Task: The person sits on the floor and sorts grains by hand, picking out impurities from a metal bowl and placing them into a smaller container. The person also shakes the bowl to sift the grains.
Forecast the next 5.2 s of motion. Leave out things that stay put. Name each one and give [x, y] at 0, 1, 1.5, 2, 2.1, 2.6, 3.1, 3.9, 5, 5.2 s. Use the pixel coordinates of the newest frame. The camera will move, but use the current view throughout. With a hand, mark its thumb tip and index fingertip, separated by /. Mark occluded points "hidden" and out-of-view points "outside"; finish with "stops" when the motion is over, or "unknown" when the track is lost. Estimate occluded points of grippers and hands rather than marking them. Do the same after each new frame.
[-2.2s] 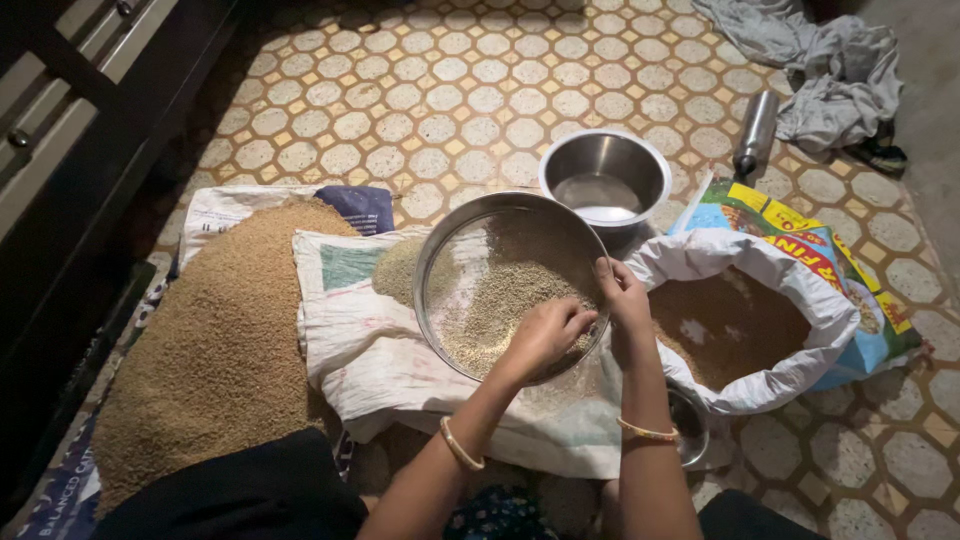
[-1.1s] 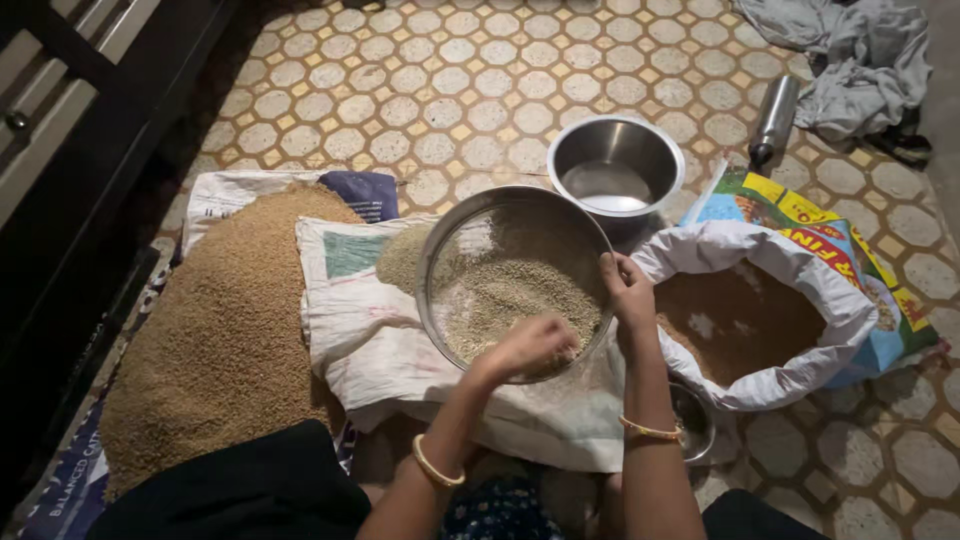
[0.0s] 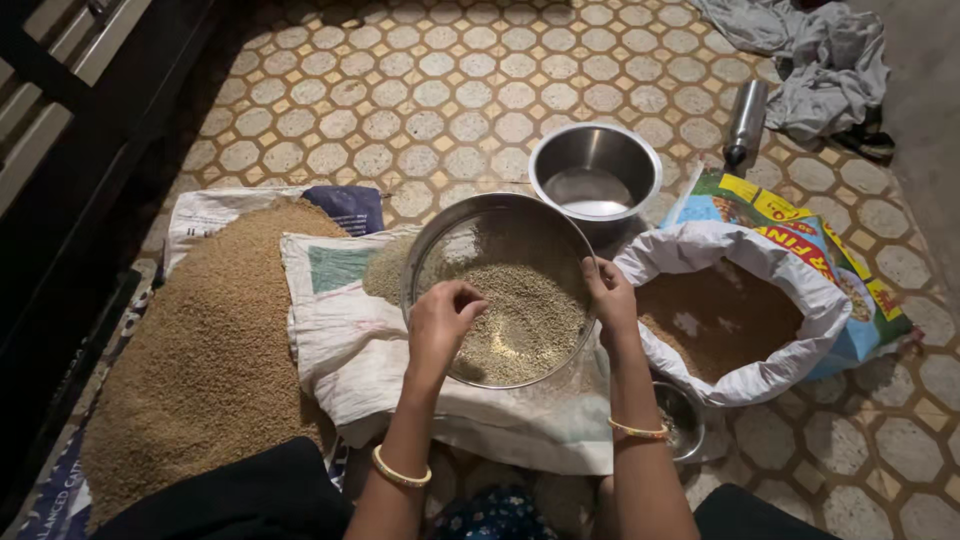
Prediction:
round metal sieve with grains: [501, 291] [500, 293] [499, 293] [497, 296] [497, 294] [502, 289] [504, 289] [507, 289] [516, 281] [521, 278]
left hand: [485, 302]/[477, 300] [527, 327]/[527, 325] [506, 313]/[504, 311] [512, 312]/[504, 315] [502, 312]/[495, 321] [496, 291]/[500, 286] [493, 287]/[505, 279] [502, 291]/[513, 279] [485, 298]/[487, 295] [474, 318]/[474, 320]
right hand: [587, 261]/[583, 259] [586, 264]/[584, 264] [587, 264]/[583, 265] [584, 266]/[581, 267] [584, 265]/[581, 266] [588, 262]/[584, 265] [590, 262]/[586, 264] [592, 263]/[588, 263] [603, 260]/[596, 263] [606, 258]/[602, 261]

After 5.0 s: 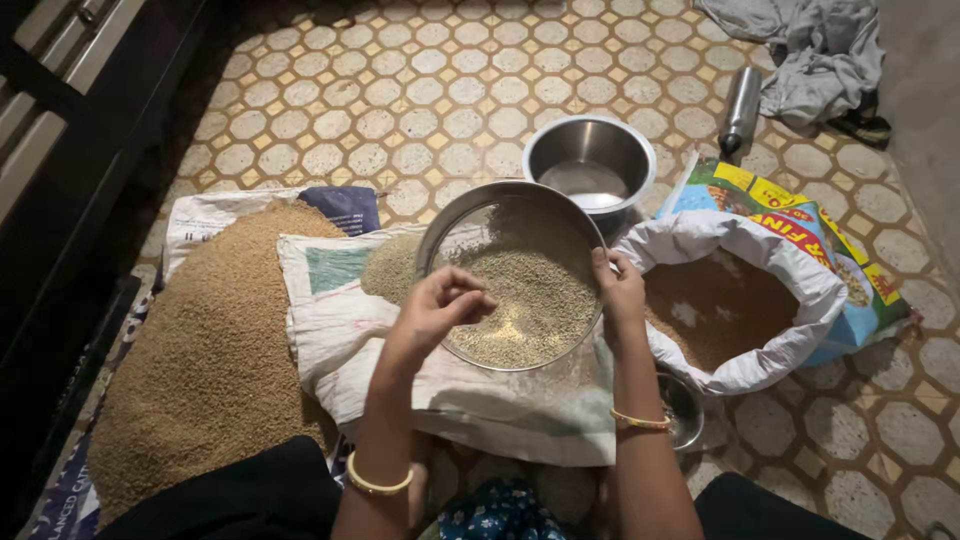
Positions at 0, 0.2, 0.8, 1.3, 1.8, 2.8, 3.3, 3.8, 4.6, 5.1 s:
round metal sieve with grains: [511, 276] [516, 273] [524, 266] [549, 228] [563, 195] [491, 267] [491, 261] [505, 266] [505, 266] [515, 285]
left hand: [479, 294]/[481, 291] [469, 314]/[468, 316] [470, 357]/[452, 350] [488, 328]/[488, 306] [522, 197]/[516, 185] [461, 318]/[459, 314] [450, 307]/[455, 306] [437, 302]/[457, 308] [432, 292]/[466, 311] [473, 321]/[467, 319]
right hand: [598, 252]/[592, 256] [602, 250]/[597, 253] [608, 245]/[607, 254] [638, 215]/[634, 226] [651, 192]/[643, 204] [549, 268]/[553, 266] [532, 272]/[534, 269] [534, 268]/[540, 272] [520, 258]/[525, 259] [543, 274]/[541, 283]

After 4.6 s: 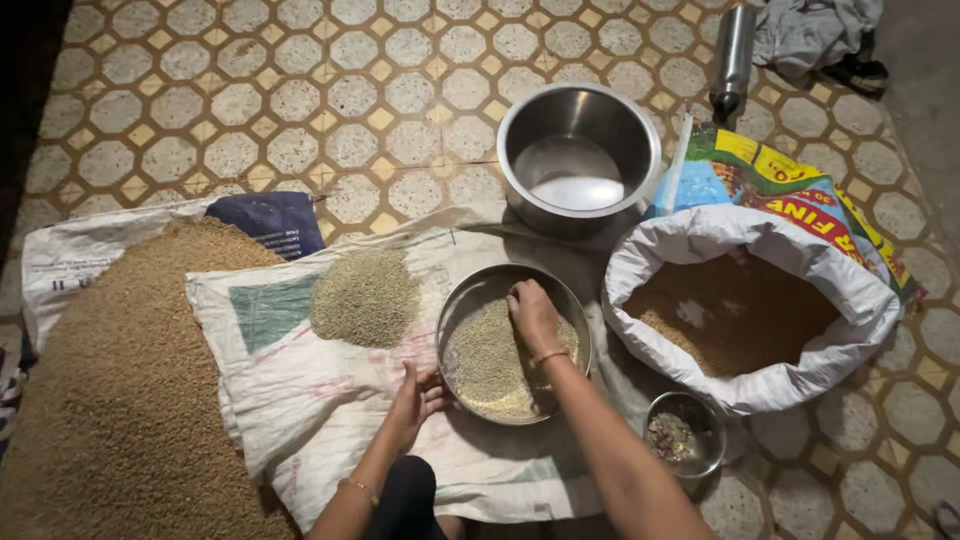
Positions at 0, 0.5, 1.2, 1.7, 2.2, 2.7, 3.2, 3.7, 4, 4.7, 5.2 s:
round metal sieve with grains: [513, 343] [512, 346] [555, 354] [553, 349] [551, 343] [535, 334] [522, 318] [533, 322] [528, 322] [534, 324] [537, 330]
left hand: [407, 359]/[449, 363] [459, 371]/[449, 364] [472, 396]/[459, 345] [473, 399]/[456, 349] [470, 395]/[452, 346] [461, 389]/[441, 344] [448, 383]/[424, 342] [458, 385]/[442, 343] [454, 384]/[442, 350] [458, 386]/[440, 346] [460, 389]/[447, 349]
right hand: [507, 294]/[513, 293] [540, 318]/[538, 327] [578, 283]/[585, 270] [589, 287]/[595, 279] [554, 279]/[561, 265] [575, 297]/[582, 297] [586, 394]/[583, 383] [534, 305]/[555, 263] [520, 380]/[505, 369] [555, 312]/[551, 295] [547, 276]/[552, 267]

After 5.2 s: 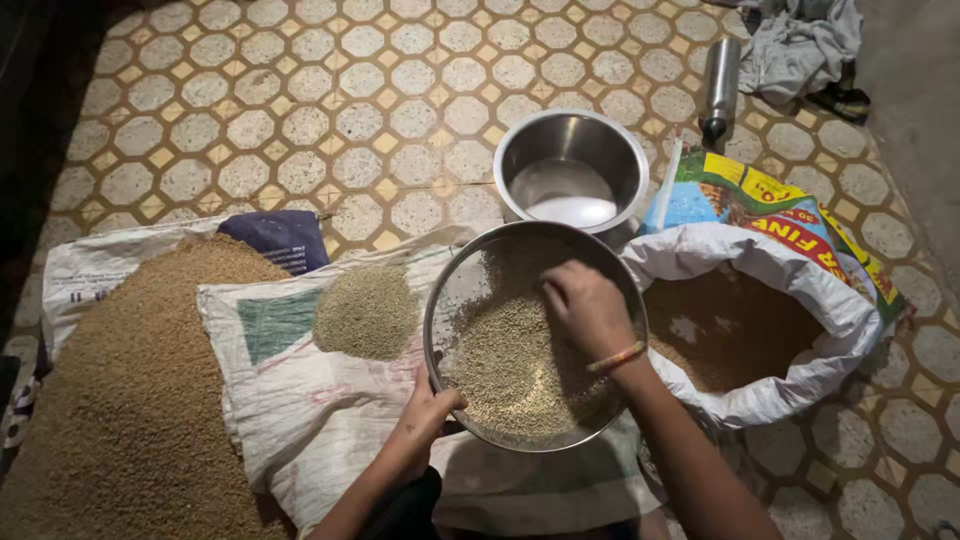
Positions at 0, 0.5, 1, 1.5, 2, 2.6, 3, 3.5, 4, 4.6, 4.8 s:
right hand: [545, 287]/[549, 280] [508, 352]/[496, 336] [584, 324]/[563, 303] [507, 328]/[507, 321] [490, 334]/[503, 325] [555, 288]/[559, 278] [525, 291]/[532, 286] [563, 277]/[573, 281] [514, 334]/[517, 326] [514, 325]/[520, 321] [542, 326]/[540, 327]

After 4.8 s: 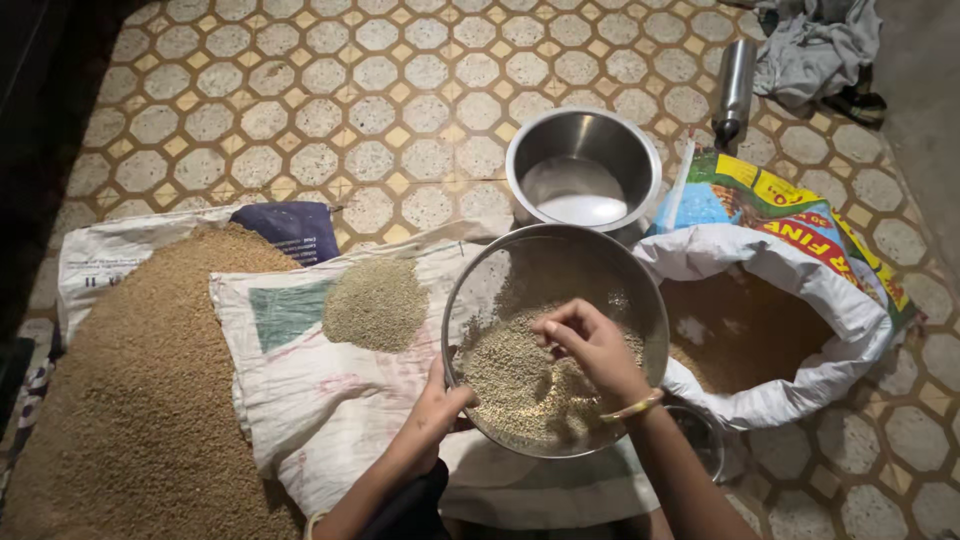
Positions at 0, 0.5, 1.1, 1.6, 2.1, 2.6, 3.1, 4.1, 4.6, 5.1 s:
round metal sieve with grains: [555, 341] [553, 337] [537, 322] [539, 323] [534, 320] [535, 321] [536, 324] [534, 322] [540, 326] [545, 332]
left hand: [473, 395]/[465, 353] [475, 395]/[465, 355] [465, 388]/[447, 348] [466, 387]/[449, 343] [463, 385]/[449, 349] [463, 387]/[445, 345] [463, 388]/[448, 347] [464, 389]/[443, 344] [465, 387]/[452, 352] [466, 393]/[457, 354]
right hand: [552, 324]/[549, 325] [587, 323]/[557, 314] [602, 336]/[574, 314] [587, 360]/[561, 324] [579, 389]/[569, 375] [589, 325]/[579, 303] [552, 343]/[558, 322] [599, 336]/[587, 317] [494, 379]/[478, 374] [584, 305]/[587, 285]

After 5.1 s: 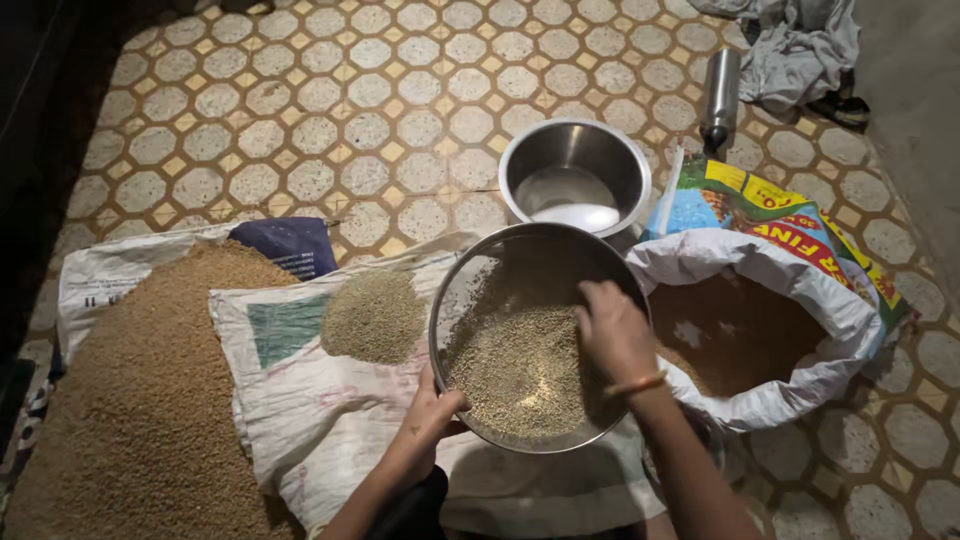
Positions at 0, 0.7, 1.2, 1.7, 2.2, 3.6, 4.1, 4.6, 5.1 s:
right hand: [577, 309]/[580, 289] [504, 346]/[515, 339] [534, 328]/[539, 318] [512, 341]/[519, 334] [526, 352]/[523, 342] [486, 390]/[489, 377] [506, 353]/[509, 351] [491, 320]/[497, 313] [548, 337]/[557, 329]

